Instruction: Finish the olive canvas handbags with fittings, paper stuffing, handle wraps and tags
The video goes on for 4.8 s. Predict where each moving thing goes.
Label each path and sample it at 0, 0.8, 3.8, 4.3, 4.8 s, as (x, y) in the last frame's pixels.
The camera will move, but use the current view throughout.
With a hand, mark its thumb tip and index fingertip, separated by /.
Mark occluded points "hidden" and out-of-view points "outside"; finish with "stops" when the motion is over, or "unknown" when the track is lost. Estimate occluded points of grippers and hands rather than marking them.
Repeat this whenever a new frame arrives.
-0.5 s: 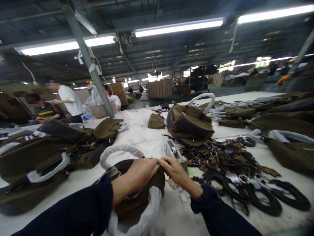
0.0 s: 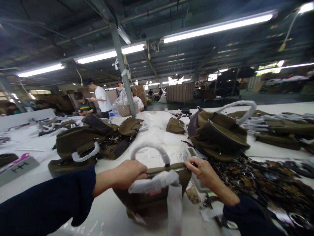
olive canvas handbag with white-wrapped handles: (153, 193) (152, 192) (141, 201) (146, 195) (151, 190)
left hand: (147, 177)/(143, 181) (135, 188)/(140, 185) unknown
right hand: (186, 162)/(195, 170) (181, 163)/(189, 170) (151, 175)/(153, 166) unknown

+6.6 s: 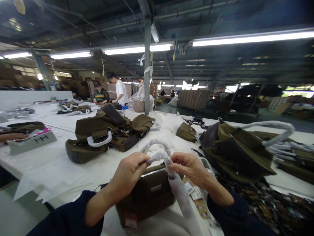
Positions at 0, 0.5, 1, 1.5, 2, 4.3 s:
olive canvas handbag with white-wrapped handles: (146, 195) (151, 192) (152, 194) (152, 195) (153, 197) hidden
left hand: (150, 161)/(153, 163) (146, 163)/(148, 172) (153, 151)/(151, 157) (163, 164)/(163, 156) (158, 172)/(159, 165) unknown
right hand: (169, 165)/(170, 168) (173, 154)/(176, 155) (170, 152)/(171, 152) (169, 168)/(164, 145) (174, 154)/(170, 151) (182, 143)/(176, 138)

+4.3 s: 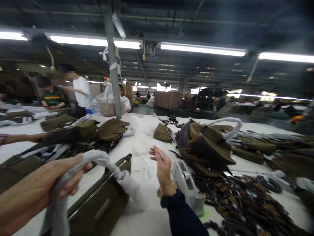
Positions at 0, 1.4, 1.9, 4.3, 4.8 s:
right hand: (155, 153)/(149, 147) (74, 166)/(71, 170) (78, 173)/(79, 188) unknown

